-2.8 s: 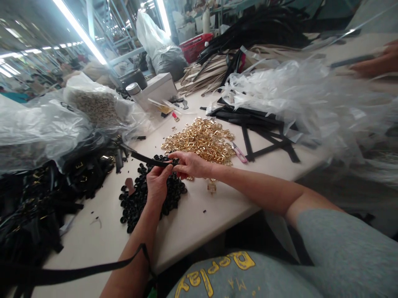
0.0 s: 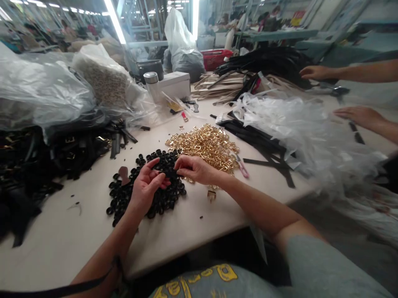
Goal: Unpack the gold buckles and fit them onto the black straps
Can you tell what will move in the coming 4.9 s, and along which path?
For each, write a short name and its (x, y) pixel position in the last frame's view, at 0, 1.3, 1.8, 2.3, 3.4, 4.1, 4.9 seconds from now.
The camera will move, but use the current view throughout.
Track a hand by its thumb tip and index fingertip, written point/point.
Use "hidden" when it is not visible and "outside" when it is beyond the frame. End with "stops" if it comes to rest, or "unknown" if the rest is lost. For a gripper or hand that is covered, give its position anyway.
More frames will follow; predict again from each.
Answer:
black strap: (177, 171) hidden hidden (176, 172) (175, 170) (186, 174) (210, 156)

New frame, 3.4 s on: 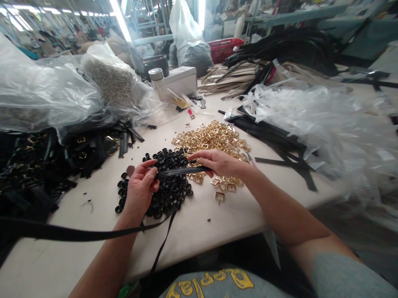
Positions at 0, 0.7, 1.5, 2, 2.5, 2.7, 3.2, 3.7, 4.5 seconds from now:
black strap: (180, 171) (186, 175) (205, 160) (222, 154) (217, 159) (214, 161) (208, 167) (207, 169) (209, 164)
black keeper loop: hidden hidden hidden hidden (174, 150) (181, 168) (180, 168) (182, 171) (187, 169)
left hand: (159, 168)/(156, 161) (181, 183)/(176, 180) (186, 158)/(185, 156) (164, 151)/(164, 150) (176, 150)/(175, 149) (182, 166)/(181, 164) (182, 167)/(177, 164) (184, 172)/(177, 167) (186, 170)/(184, 171)
right hand: (196, 161)/(188, 161) (187, 176)/(188, 178) (197, 159)/(199, 160) (202, 150)/(205, 152) (197, 154)/(200, 157) (193, 159)/(195, 160) (186, 169)/(189, 169) (183, 171)/(187, 171) (187, 171)/(196, 168)

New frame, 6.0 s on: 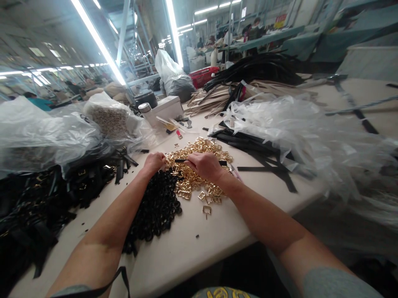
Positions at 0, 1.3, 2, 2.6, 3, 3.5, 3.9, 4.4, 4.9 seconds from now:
black strap: (201, 161) (187, 172) (180, 180) (176, 182) (173, 192) (176, 187) (175, 185) stops
gold buckle: (165, 159) (166, 169) (172, 179) (169, 183) (168, 193) (174, 186) stops
left hand: (165, 159)/(166, 162) (167, 165)/(168, 163) (171, 184)/(169, 175) (168, 186)/(166, 180) (168, 189)/(168, 184) (175, 190)/(171, 190) (172, 186)/(171, 188) (169, 185)/(165, 183) (172, 187)/(168, 185)
right hand: (185, 161)/(190, 164) (177, 171)/(176, 175) (174, 182)/(174, 186) (172, 188)/(179, 191) (172, 195)/(178, 199) (175, 192)/(186, 192) (177, 190)/(185, 192) (179, 184)/(179, 185) (179, 185)/(176, 186)

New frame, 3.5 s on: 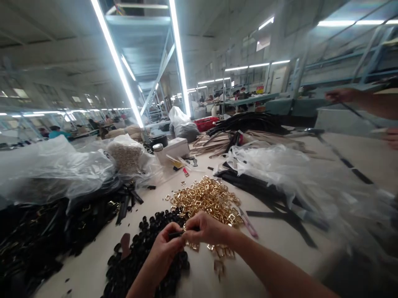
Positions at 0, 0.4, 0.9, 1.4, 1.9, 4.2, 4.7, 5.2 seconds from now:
left hand: (186, 236)/(180, 235) (183, 231)/(180, 234) (179, 229)/(174, 227) (182, 232)/(177, 229) (178, 227)/(173, 226) unknown
right hand: (185, 238)/(196, 239) (186, 236)/(194, 239) (188, 228)/(188, 230) (188, 230)/(184, 231) (183, 228)/(186, 231) (180, 248)/(184, 239) (185, 246)/(188, 237) (188, 242)/(197, 243)

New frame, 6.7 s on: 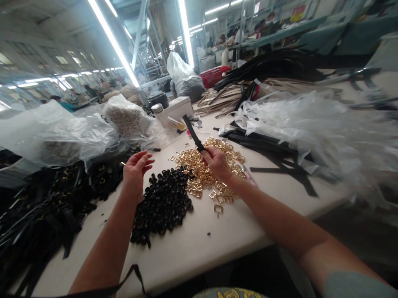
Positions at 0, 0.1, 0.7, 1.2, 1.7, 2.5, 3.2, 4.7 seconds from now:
black strap: (195, 137) (196, 139) (193, 138) (191, 139) (189, 143) (184, 151) (171, 166) (179, 172)
black keeper loop: (200, 147) (203, 149) (200, 149) (198, 150) (197, 152) (191, 160) hidden hidden
black keeper loop: hidden hidden hidden hidden (185, 178) (176, 169) (178, 177) (185, 180)
left hand: (150, 158)/(147, 155) (149, 154)/(146, 152) (182, 181)/(182, 181) (197, 197)/(197, 195) (185, 183)/(183, 183) (176, 168)/(176, 169) (176, 175)/(174, 178) (184, 182)/(182, 179)
right hand: (201, 153)/(201, 156) (202, 151)/(203, 154) (200, 152)/(200, 156) (199, 153)/(199, 156) (198, 156)/(199, 160) (191, 164)/(193, 169) (183, 179)/(184, 182) (188, 183)/(190, 187)

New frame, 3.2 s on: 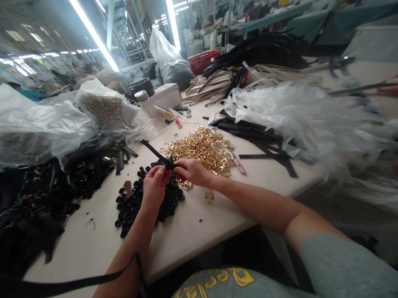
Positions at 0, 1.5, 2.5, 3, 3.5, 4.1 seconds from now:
black strap: (160, 156) (168, 162) (151, 173) (153, 172) (156, 172) (155, 167)
black keeper loop: (168, 167) (175, 170) (169, 172) (171, 171) (173, 170) (170, 168)
left hand: (165, 166)/(163, 169) (174, 172)/(172, 169) unknown

